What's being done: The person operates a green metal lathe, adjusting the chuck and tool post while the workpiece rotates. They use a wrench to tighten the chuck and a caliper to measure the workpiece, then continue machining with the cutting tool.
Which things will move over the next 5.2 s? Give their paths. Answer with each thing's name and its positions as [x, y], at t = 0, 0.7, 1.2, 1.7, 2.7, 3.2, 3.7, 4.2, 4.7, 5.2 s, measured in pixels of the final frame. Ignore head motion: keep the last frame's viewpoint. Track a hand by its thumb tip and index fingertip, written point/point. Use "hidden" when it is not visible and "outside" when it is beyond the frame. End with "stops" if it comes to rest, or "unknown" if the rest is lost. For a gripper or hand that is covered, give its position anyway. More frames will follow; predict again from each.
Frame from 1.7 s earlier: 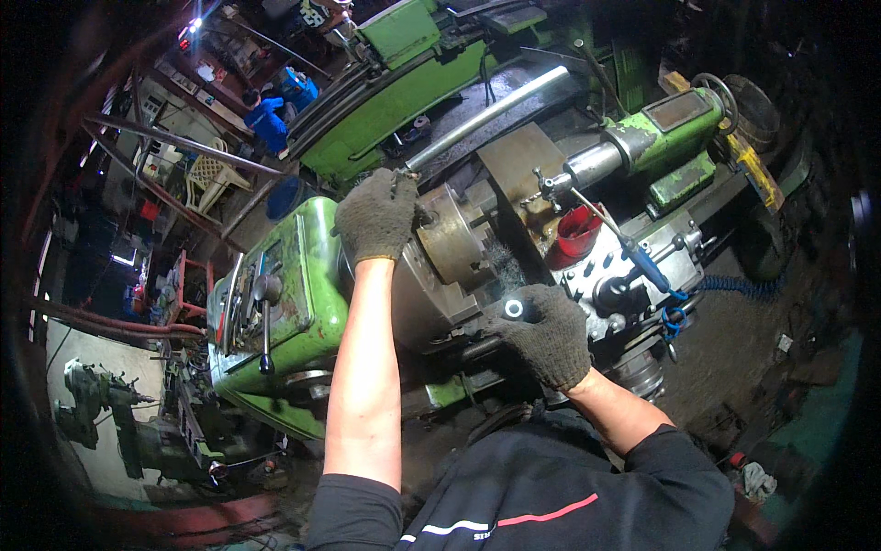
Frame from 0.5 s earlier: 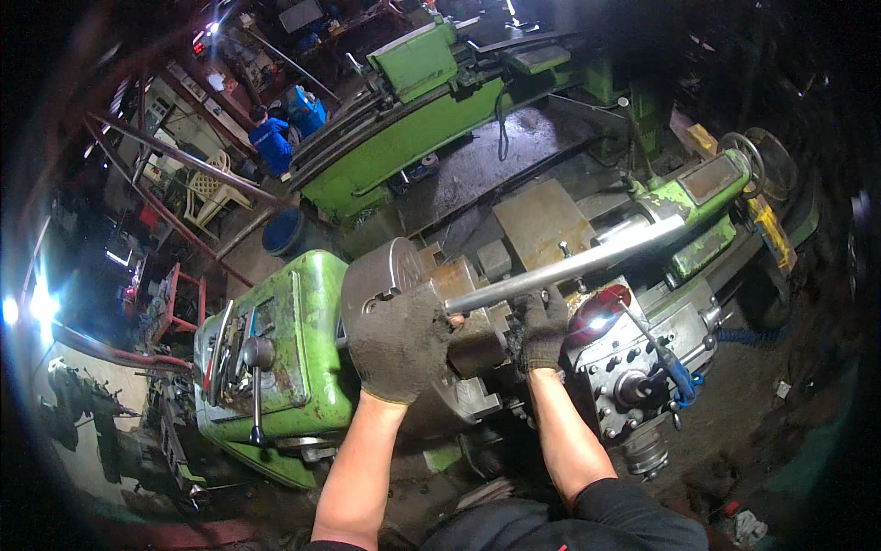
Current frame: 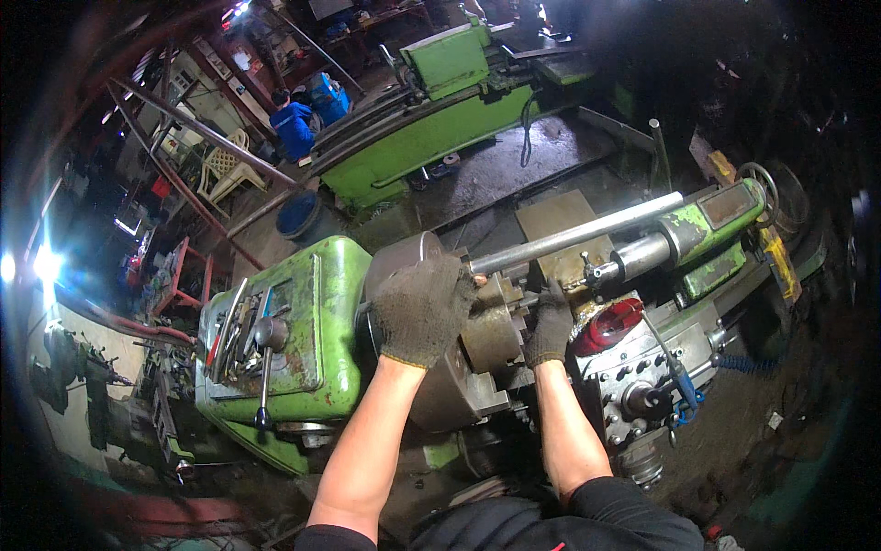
long silver extension pipe: [575, 233] [553, 196] [556, 200] [471, 184] [558, 216] [582, 259] [580, 311] [624, 249] [607, 277] [584, 312]
T-handle chuck key: [467, 273] [462, 240] [463, 242] [436, 247] [389, 257] [426, 220] [432, 210] [425, 211] [418, 213] [411, 214]
round steel lathe chuck: [443, 328] [453, 332] [455, 342] stops
left hand: [478, 281]/[458, 276] [468, 242]/[445, 246] [470, 245]/[448, 246] [469, 218]/[457, 187] [486, 254]/[470, 242] [484, 238]/[481, 229] [487, 251]/[486, 243] [446, 217]/[444, 212] [440, 234]/[434, 230] [474, 250]/[466, 245]
right hand: [545, 292]/[547, 277] [537, 299]/[534, 286] [535, 299]/[531, 289] [534, 297]/[529, 285] [558, 200]/[587, 175] [617, 298]/[674, 293] [608, 376]/[669, 379] [304, 261]/[308, 205] [393, 194]/[386, 141] [641, 353]/[651, 325]

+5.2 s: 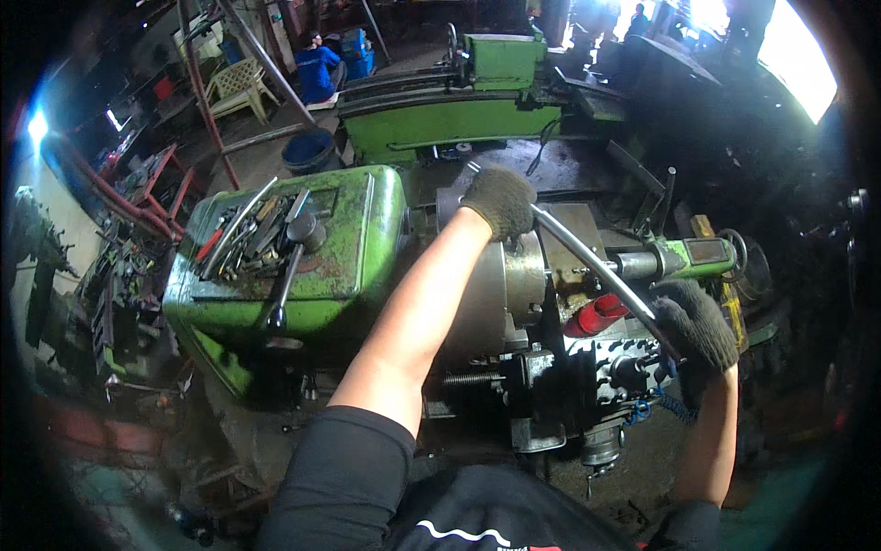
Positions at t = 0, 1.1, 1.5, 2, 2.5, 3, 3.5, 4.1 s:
long silver extension pipe: [607, 277] [600, 281] [606, 255] [591, 199] [587, 181] [582, 182] [566, 184] [585, 190]
T-handle chuck key: [476, 168] [504, 168] [477, 169] [524, 203] [518, 205] [513, 207] [487, 200] [495, 201]
left hand: [522, 213]/[512, 208] [540, 222]/[537, 213] [533, 211]/[527, 204] [521, 211]/[506, 209] [517, 222]/[495, 213] [502, 215]/[479, 217] [475, 211]/[453, 210] [487, 207]/[469, 204]
right hand: [653, 306]/[656, 293] [612, 333]/[644, 360] [657, 305]/[665, 303] [633, 205]/[642, 200] [549, 216]/[557, 192] [610, 183]/[623, 167] [605, 195]/[627, 179] [625, 201]/[648, 197]

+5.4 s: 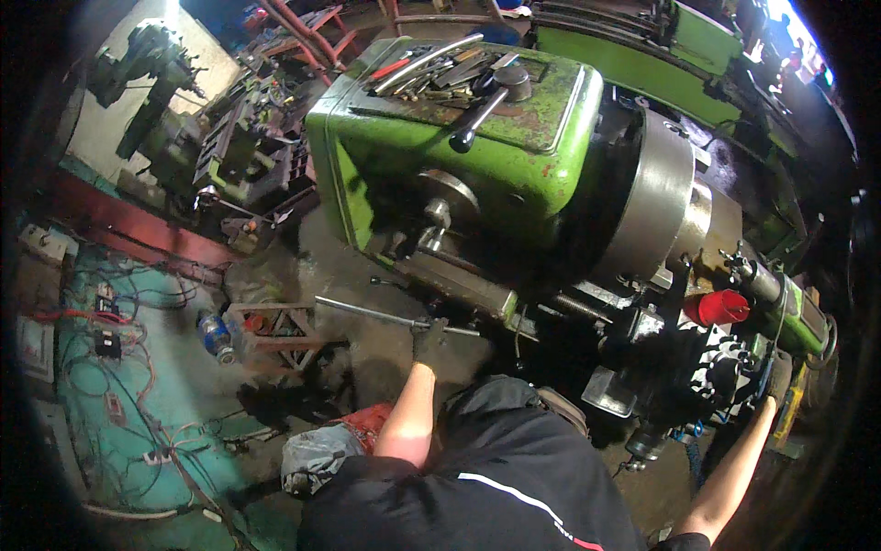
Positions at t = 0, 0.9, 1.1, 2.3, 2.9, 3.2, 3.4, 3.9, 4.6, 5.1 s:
steel gear lever with black knob: [486, 110] [494, 108] [486, 107] [514, 116] stops
left hand: [439, 320]/[436, 321] [456, 129]/[424, 127] [490, 118]/[449, 127] [544, 339]/[535, 333] [574, 222]/[575, 207] [585, 155]/[585, 135] [560, 139]/[556, 116] [562, 137]/[559, 115] [568, 136]/[562, 114] [574, 140]/[565, 117]
right hand: [773, 345]/[769, 352] [766, 339]/[764, 352] [764, 332]/[760, 343] [768, 330]/[764, 342] [763, 340]/[763, 349] [773, 322]/[774, 325] [736, 314]/[744, 307] [737, 314]/[738, 313] [734, 311]/[736, 312] [733, 313]/[733, 307]

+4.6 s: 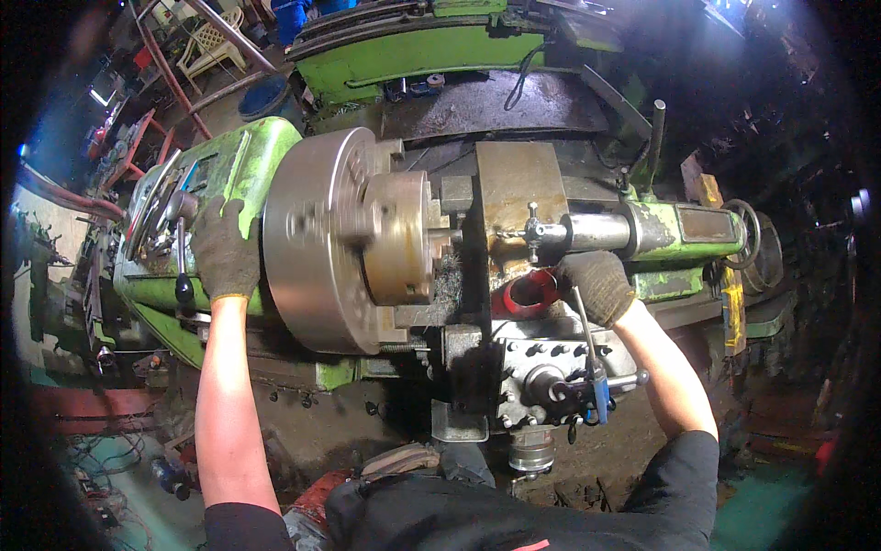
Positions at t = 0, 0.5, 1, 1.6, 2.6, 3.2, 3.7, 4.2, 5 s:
red-handled oil brush: [556, 277] [550, 278] [562, 274] [582, 275] [532, 227] [532, 227] [500, 224] [487, 231] [479, 232]
right hand: [559, 285]/[565, 282] [556, 289]/[558, 279] [581, 285]/[579, 268] [620, 267]/[614, 267] [567, 234]/[562, 213] [558, 239]/[558, 218] [532, 222]/[528, 211] [512, 230]/[514, 228] [506, 240]/[510, 227]

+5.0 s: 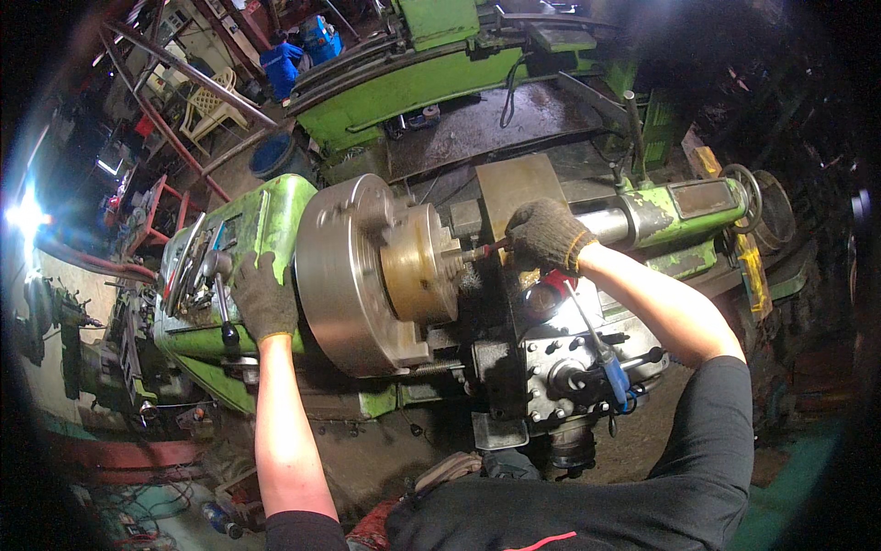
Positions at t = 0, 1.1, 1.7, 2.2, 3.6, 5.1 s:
red-handled oil brush: [490, 249] [492, 245] [598, 252] [559, 278] [604, 240] [594, 262]
right hand: [516, 252]/[517, 240] [511, 247]/[514, 236] [620, 244]/[623, 237] [569, 282]/[570, 279] [639, 223]/[628, 220] [615, 238]/[612, 238]

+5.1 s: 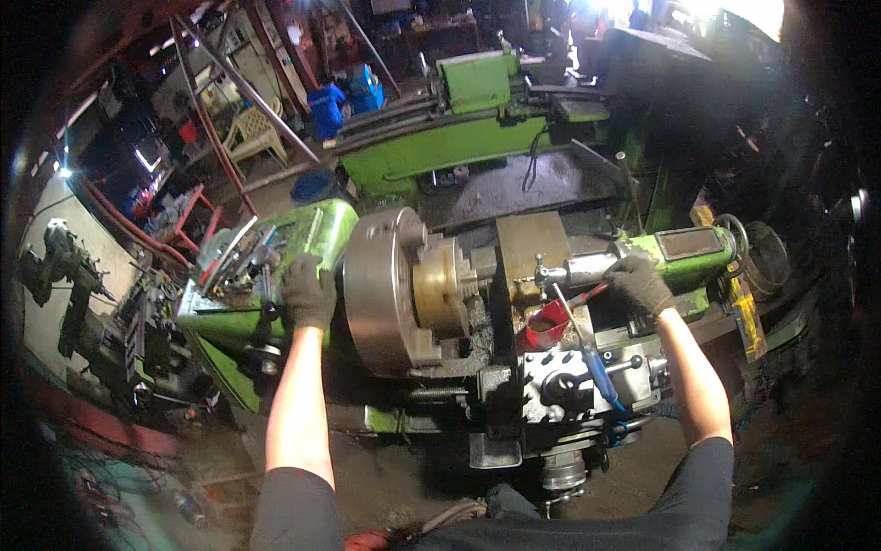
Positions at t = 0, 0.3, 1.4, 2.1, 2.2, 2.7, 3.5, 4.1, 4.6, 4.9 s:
green tailstock with handwheel: [676, 256] [676, 256] [676, 256] [668, 259] [677, 258] [666, 260] [672, 263] [651, 259] stops
left hand: [319, 275]/[311, 263] [362, 399]/[358, 390] [536, 397]/[517, 384] [511, 378]/[505, 375] [517, 378]/[513, 374] [519, 374]/[514, 369] [519, 372]/[513, 367] [487, 493]/[475, 491] outside [563, 550]/outside
right hand: [606, 275]/[605, 277] [598, 281]/[599, 275] [764, 316]/[756, 331] [725, 219]/[722, 225] [730, 218]/[724, 230] [729, 215]/[717, 228] [727, 221]/[714, 218] [732, 235]/[721, 236] [703, 231]/[695, 241] [766, 256]/[761, 272]

